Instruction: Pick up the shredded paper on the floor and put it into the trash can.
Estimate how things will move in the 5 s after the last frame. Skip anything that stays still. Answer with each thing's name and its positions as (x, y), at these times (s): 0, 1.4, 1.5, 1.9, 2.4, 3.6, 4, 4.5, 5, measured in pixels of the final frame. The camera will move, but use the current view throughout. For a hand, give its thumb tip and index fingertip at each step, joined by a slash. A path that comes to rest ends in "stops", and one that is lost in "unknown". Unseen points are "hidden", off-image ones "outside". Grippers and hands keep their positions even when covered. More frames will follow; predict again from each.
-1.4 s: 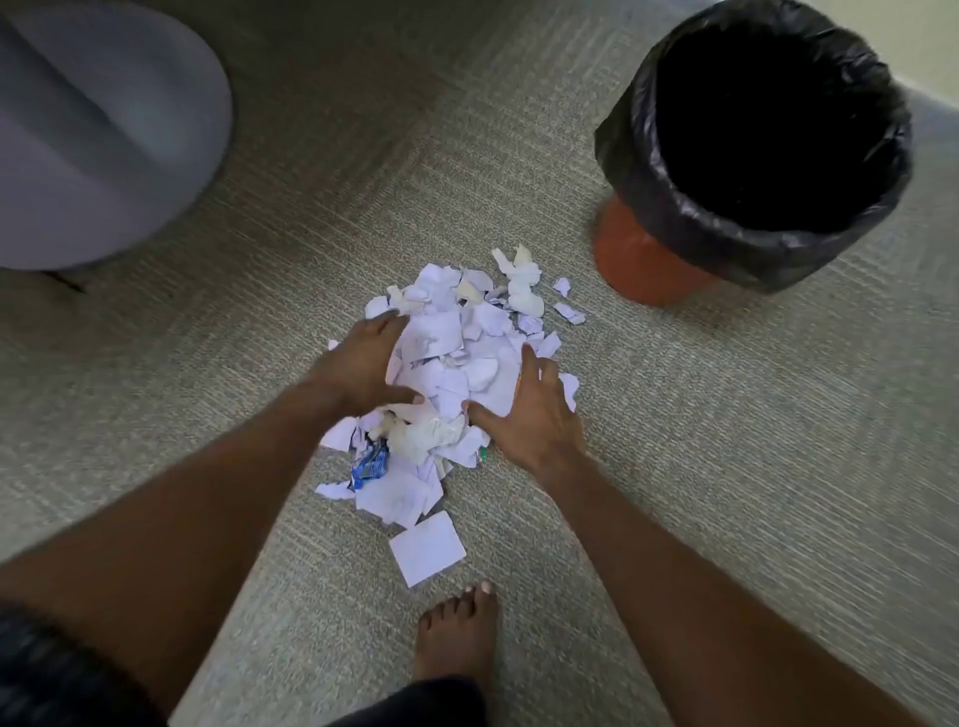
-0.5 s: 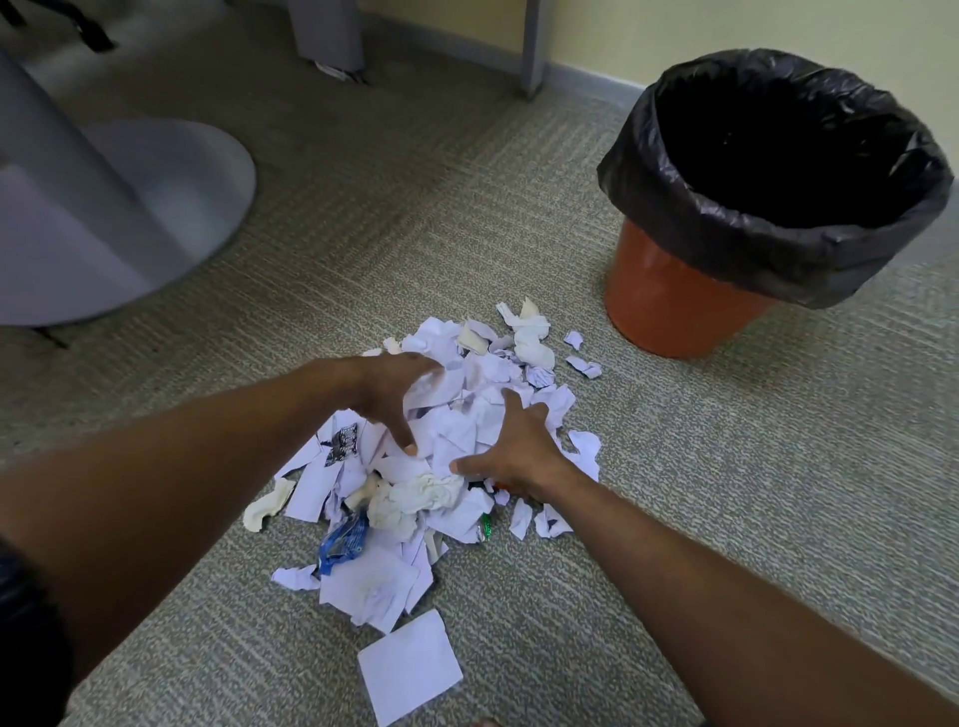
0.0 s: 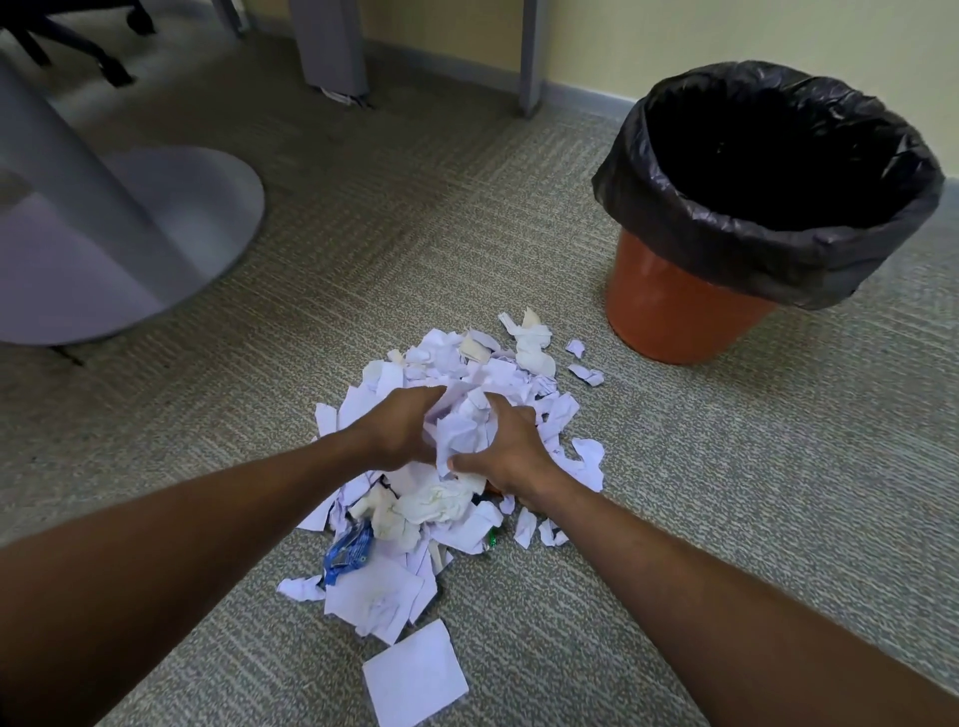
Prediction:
bunch of white paper scraps: (462, 424) (597, 195) (630, 161) (850, 30) (846, 106) hidden hidden hidden hidden
left hand: (447, 459)/(446, 417) (598, 239)/(602, 183) (633, 189)/(641, 140) (851, 74)/(852, 19) (827, 127)/(831, 97) (742, 170)/(757, 136) (619, 173)/(639, 91) (392, 327)/(397, 242) (383, 455)/(371, 373)
right hand: (452, 465)/(482, 397) (573, 271)/(604, 165) (616, 226)/(651, 114) (815, 119)/outside (818, 163)/(855, 75) (746, 178)/(798, 123) (649, 157)/(682, 57) (457, 337)/(462, 245) (429, 461)/(448, 375)

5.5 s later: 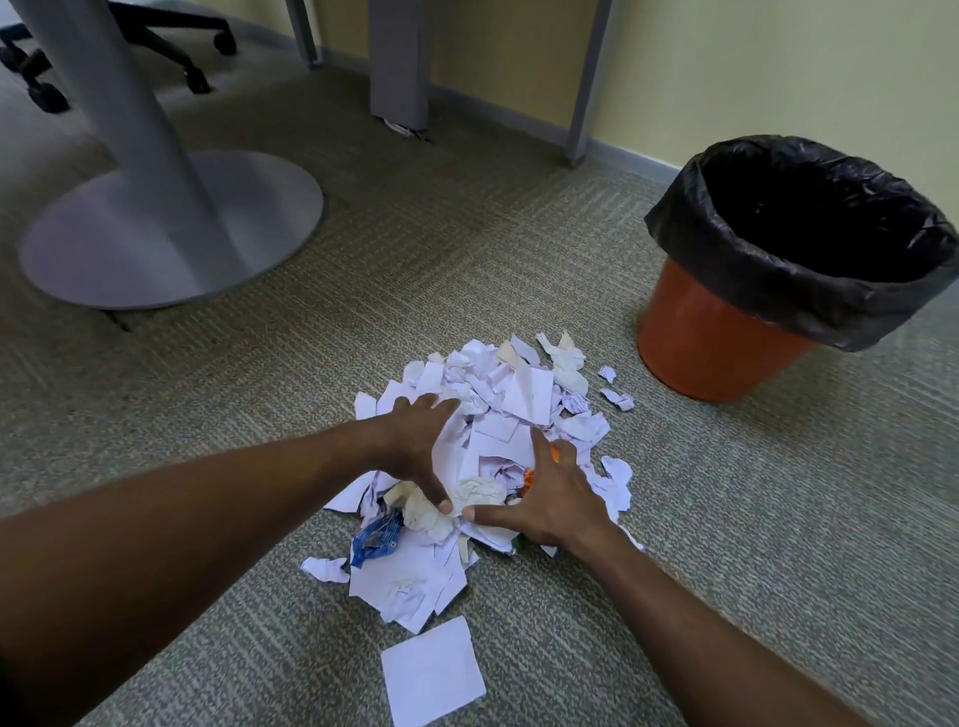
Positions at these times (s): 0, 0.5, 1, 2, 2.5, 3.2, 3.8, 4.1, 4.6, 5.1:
bunch of paper scraps with orange wrapper: (489, 477) (482, 475) (485, 469) (501, 451) (553, 371) (783, 147) (826, 198) (812, 228) (812, 239) hidden
green foil wrapper: (513, 540) (513, 540) (513, 540) hidden hidden (706, 283) (659, 411) stops
left hand: (445, 510)/(455, 395) (446, 503)/(448, 410) (461, 491)/(457, 424) (490, 469)/(479, 409) (562, 394)/(544, 352) (799, 161)/(785, 146) (832, 212)/(815, 199) (804, 259)/(775, 240) (797, 249)/(775, 210) (787, 248)/(773, 213)
right hand: (467, 516)/(533, 426) (477, 506)/(517, 422) (488, 490)/(511, 428) (508, 470)/(521, 413) (558, 399)/(580, 337) (802, 168)/(839, 106) (831, 216)/(861, 180) (808, 252)/(829, 220) (850, 230)/(845, 188) (842, 227)/(850, 209)

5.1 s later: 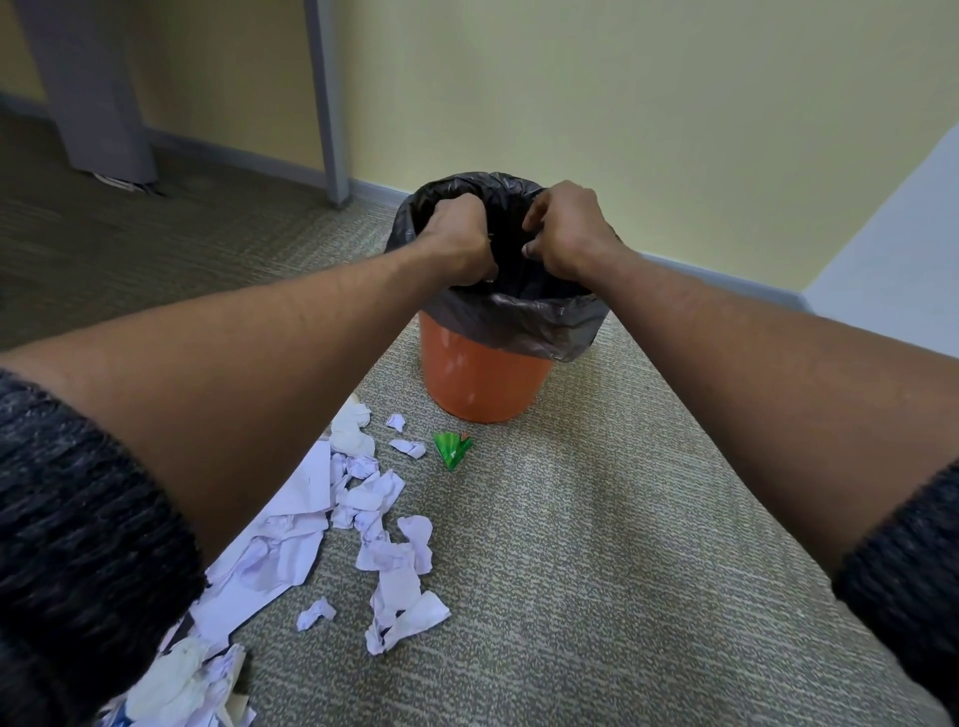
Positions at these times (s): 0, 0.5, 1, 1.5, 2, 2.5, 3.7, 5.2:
bunch of paper scraps with blue wrapper: (172, 694) (172, 694) (172, 694) (172, 694) outside outside (205, 705) (408, 327)
left hand: (493, 277)/(476, 246) (391, 249)/(384, 191) (141, 433)/(101, 332) (73, 705)/(73, 548) outside/(64, 616) outside/(51, 666) outside/(114, 675) (375, 404)/(371, 293)
right hand: (531, 252)/(534, 236) (418, 238)/(418, 181) (203, 413)/(213, 324) (75, 710)/(167, 548) outside/(239, 703) outside/(213, 620) outside/(180, 664) (396, 357)/(416, 301)

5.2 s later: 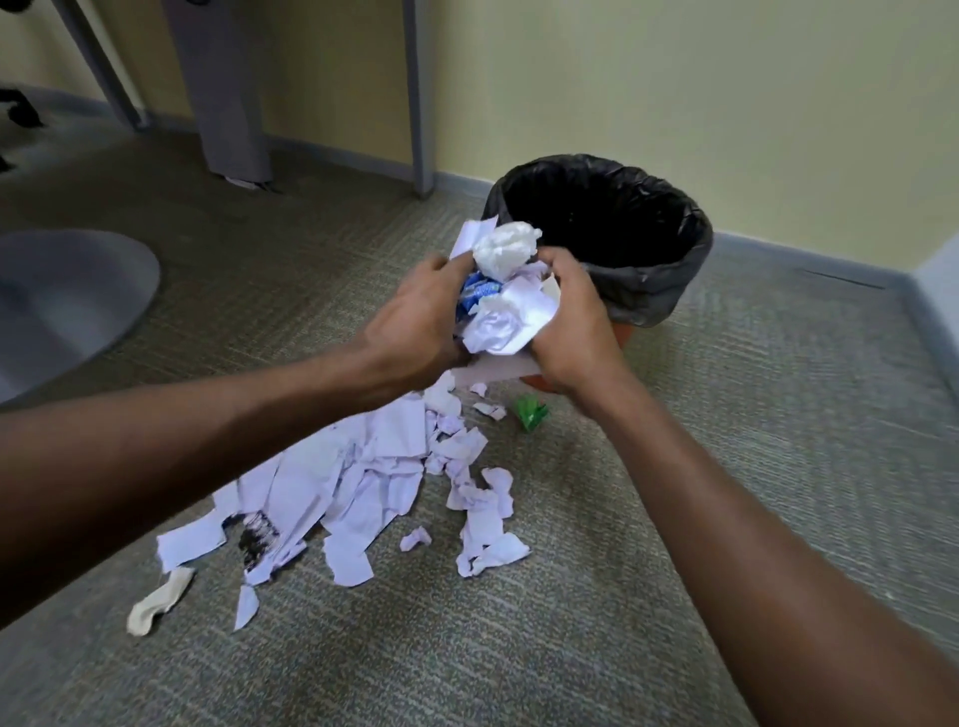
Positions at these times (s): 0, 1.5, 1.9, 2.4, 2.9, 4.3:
bunch of paper scraps with blue wrapper: (502, 292) (600, 249) hidden hidden hidden hidden
left hand: (483, 349)/(481, 256) (593, 245)/(584, 199) (555, 224)/(552, 167) (395, 310)/(384, 234) (355, 406)/(330, 349) (369, 448)/(387, 393)
right hand: (500, 310)/(517, 263) (619, 244)/(641, 178) (571, 229)/(594, 160) (412, 310)/(423, 226) (393, 398)/(400, 330) (397, 448)/(413, 390)

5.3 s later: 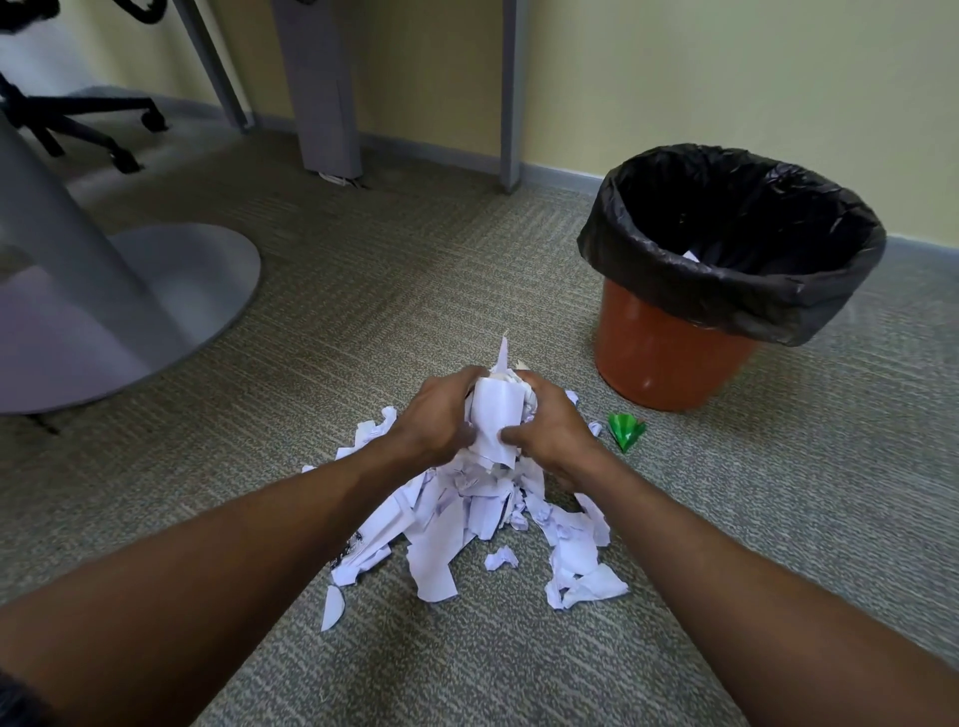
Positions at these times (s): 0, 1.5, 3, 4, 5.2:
bunch of white paper scraps: (499, 412) (771, 204) hidden hidden hidden
bunch of white paper scraps: (417, 510) (417, 510) (417, 510) (409, 473) (421, 480)
left hand: (468, 435)/(486, 379) (747, 231)/(760, 168) (558, 285)/(550, 199) (361, 536)/(357, 424) (393, 526)/(392, 441)
right hand: (502, 437)/(514, 371) (774, 241)/(788, 170) (569, 280)/(601, 201) (419, 517)/(443, 412) (437, 520)/(427, 433)

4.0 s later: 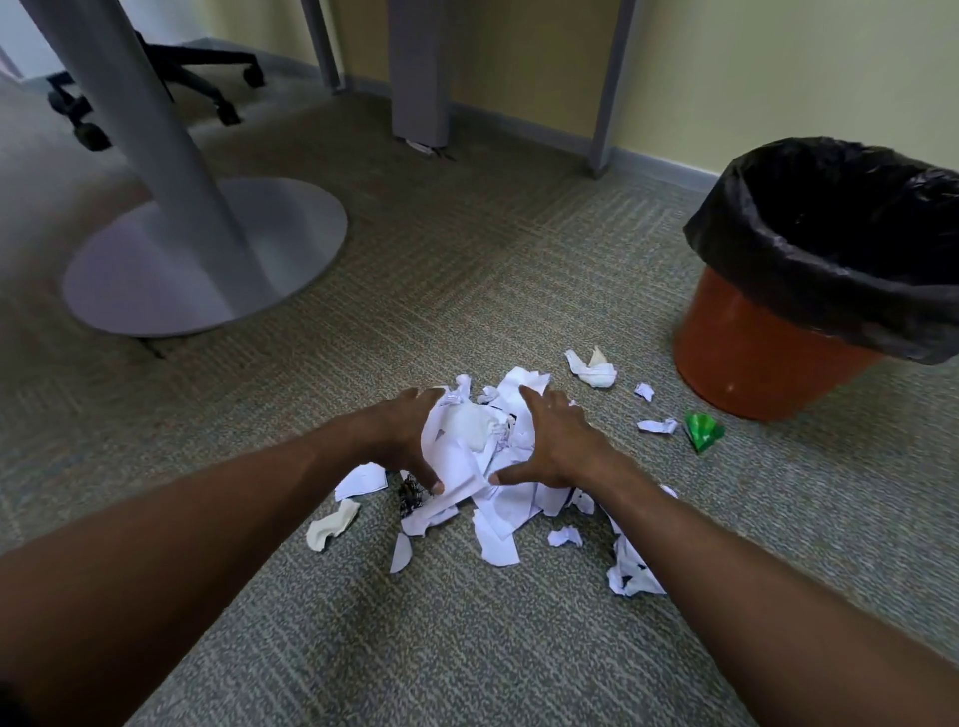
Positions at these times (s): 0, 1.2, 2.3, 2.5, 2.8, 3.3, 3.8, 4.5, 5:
bunch of white paper scraps: (474, 442) (484, 447) (535, 404) (558, 361) (652, 242) outside (902, 199) hidden hidden
left hand: (438, 492)/(438, 386) (463, 489)/(466, 408) (517, 439)/(540, 362) (545, 398)/(565, 309) (649, 285)/(681, 170) outside (901, 209)/(902, 167) (841, 226)/(851, 167) (701, 252)/(720, 186)
right hand: (494, 483)/(524, 387) (506, 489)/(502, 405) (536, 444)/(537, 367) (560, 407)/(565, 321) (658, 296)/(671, 194) outside (881, 248)/(911, 183) (872, 224)/(919, 160) (714, 269)/(757, 193)

